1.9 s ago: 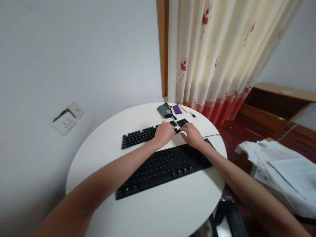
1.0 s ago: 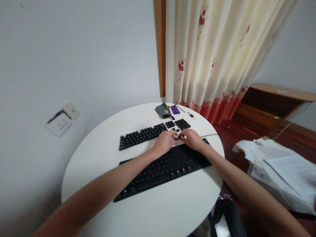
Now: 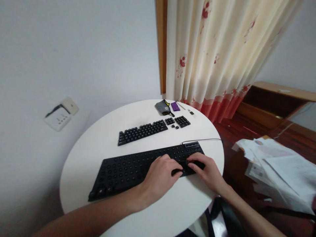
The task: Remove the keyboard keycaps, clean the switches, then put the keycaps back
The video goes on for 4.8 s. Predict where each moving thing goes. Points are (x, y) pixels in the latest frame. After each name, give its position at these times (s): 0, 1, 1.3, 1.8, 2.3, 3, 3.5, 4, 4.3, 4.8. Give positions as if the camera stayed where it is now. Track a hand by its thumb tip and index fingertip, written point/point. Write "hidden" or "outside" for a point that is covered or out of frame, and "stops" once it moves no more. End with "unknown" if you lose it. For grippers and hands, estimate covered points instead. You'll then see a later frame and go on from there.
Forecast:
black arrow keycap: (183, 171) (182, 174) (183, 174) (182, 175) (173, 173) stops
black arrow keycap: (188, 163) (185, 172) (185, 173) (186, 174) (180, 171) stops
black arrow keycap: (173, 126) (173, 126) (173, 126) (173, 126) (173, 126) (173, 126) (176, 130) (184, 161) (185, 164) (186, 165)
black arrow keycap: (177, 127) (177, 127) (177, 127) (177, 127) (177, 127) (177, 127) (180, 128) (192, 167) (190, 169) (190, 169)
left hand: (181, 173)/(183, 170) (183, 175)/(183, 174) (184, 175)/(183, 174) (183, 179)/(182, 175) (172, 132)/(172, 130) (174, 125)/(173, 128) (175, 131)/(176, 132) (183, 162)/(185, 165) (185, 165)/(186, 167) (186, 166)/(186, 167)
right hand: (189, 164)/(187, 162) (188, 171)/(182, 172) (188, 172)/(182, 174) (189, 176)/(183, 173) (186, 135)/(183, 132) (178, 128)/(177, 130) (180, 129)/(179, 129) (192, 168)/(192, 170) (191, 169)/(190, 171) (191, 169)/(189, 172)

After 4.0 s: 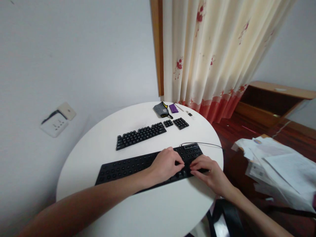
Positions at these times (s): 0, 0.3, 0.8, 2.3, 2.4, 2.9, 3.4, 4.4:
black arrow keycap: (191, 169) (190, 171) (190, 172) (184, 173) stops
wide black numpad keycap: hidden hidden hidden (182, 127) (182, 127) (181, 128) (182, 128) (198, 169)
black numpad keycap: hidden hidden hidden (186, 126) (186, 126) (188, 129) (189, 134) (204, 166)
left hand: (183, 165)/(185, 168) (184, 167)/(185, 170) (185, 168)/(185, 170) (182, 128)/(182, 126) (183, 129)/(183, 127) (182, 130)/(182, 129) (181, 129)/(182, 129) (199, 171)/(200, 170)
right hand: (191, 171)/(191, 173) (190, 172)/(189, 174) (191, 172)/(189, 175) (188, 127)/(184, 125) (188, 128)/(183, 125) (190, 130)/(187, 130) (190, 134)/(188, 134) (207, 167)/(203, 167)

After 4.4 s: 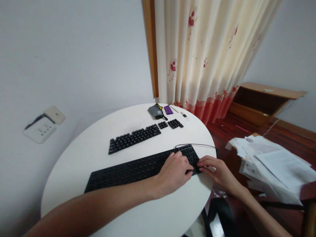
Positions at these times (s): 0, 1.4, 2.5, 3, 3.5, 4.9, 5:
long black numpad keycap: (181, 126) (181, 125) (199, 165) (198, 164) (193, 158) hidden hidden
left hand: (193, 172)/(194, 171) (119, 153)/(124, 149) (92, 179)/(103, 175) (91, 178)/(102, 174) (92, 177)/(102, 168) (108, 152)/(111, 151) (111, 154)/(114, 152)
right hand: (200, 168)/(197, 168) (183, 126)/(182, 127) (202, 167)/(199, 161) (208, 176)/(197, 163) (196, 166)/(196, 160) (142, 150)/(142, 149) (136, 151)/(135, 150)

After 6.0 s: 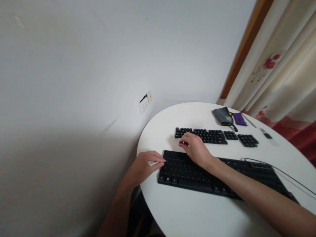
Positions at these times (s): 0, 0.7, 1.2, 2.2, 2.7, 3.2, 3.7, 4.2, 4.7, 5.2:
black shift keycap: (164, 162) (165, 173) stops
black letter keycap: (180, 144) (176, 170) (176, 171) (173, 175) stops
black letter keycap: hidden (189, 142) (189, 142) (189, 142) (189, 142) (189, 140) (188, 140) (190, 140) (192, 145) (193, 147)
black letter keycap: hidden hidden hidden hidden hidden (193, 140) (191, 142) (191, 149) (201, 157) (202, 158)
left hand: (164, 163)/(167, 164) (165, 172)/(168, 176) (164, 174)/(168, 177) (161, 174)/(169, 177) (161, 166)/(170, 172) (189, 143)/(189, 140) (187, 142)/(188, 141) (189, 143)/(192, 139) (192, 152)/(197, 142) (192, 155)/(199, 141)
right hand: (181, 145)/(179, 146) (176, 170)/(176, 172) (177, 171)/(176, 173) (174, 179)/(174, 183) (175, 179)/(175, 181) (195, 140)/(192, 138) (192, 142)/(190, 144) (192, 150)/(190, 149) (203, 160)/(201, 158) (203, 160)/(201, 159)

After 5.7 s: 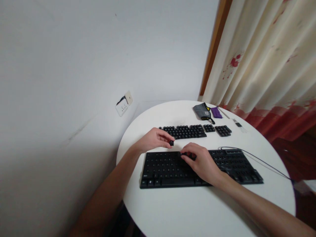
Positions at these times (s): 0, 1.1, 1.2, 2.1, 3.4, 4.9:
black letter keycap: (172, 143) (162, 174) (162, 174) (162, 175) hidden hidden
black letter keycap: (181, 154) (166, 174) (166, 174) (167, 175) hidden hidden
black letter keycap: hidden hidden hidden hidden (178, 136) (176, 149)
left hand: (172, 149)/(174, 142) (161, 175)/(165, 171) (161, 175)/(165, 174) (159, 177)/(165, 177) (177, 136)/(179, 136) (174, 148)/(178, 148)
right hand: (183, 156)/(181, 155) (168, 177)/(165, 176) (169, 176)/(165, 175) (168, 177)/(166, 181) (191, 145)/(187, 141) (182, 163)/(180, 165)

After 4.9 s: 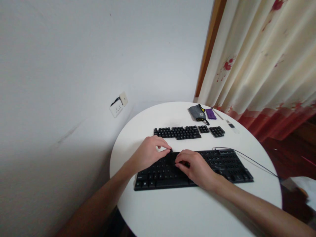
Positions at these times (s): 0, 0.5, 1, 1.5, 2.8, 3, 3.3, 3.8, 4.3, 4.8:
black letter keycap: (171, 150) (168, 175) (167, 176) (167, 177) hidden hidden hidden hidden hidden hidden
black letter keycap: (176, 164) (172, 174) (171, 176) (171, 177) hidden hidden hidden hidden hidden hidden
black letter keycap: hidden hidden hidden hidden (178, 137) (178, 140) (178, 143) (178, 150) (178, 174) (178, 174)
black letter keycap: hidden hidden hidden hidden (181, 138) (182, 141) (182, 143) (184, 144) (183, 172) (181, 174)
left hand: (169, 149)/(173, 150) (166, 175)/(171, 177) (166, 177)/(170, 179) (165, 180)/(168, 182) (176, 140)/(179, 139) (177, 141)/(179, 142) (177, 143)/(178, 144) (178, 150)/(179, 152) (178, 175)/(179, 177) (178, 175)/(179, 178)
right hand: (177, 165)/(175, 166) (174, 175)/(171, 177) (173, 177)/(171, 181) (172, 181)/(175, 184) (184, 144)/(181, 140) (185, 143)/(181, 143) (184, 144)/(182, 146) (186, 145)/(185, 146) (184, 173)/(182, 174) (183, 175)/(180, 178)

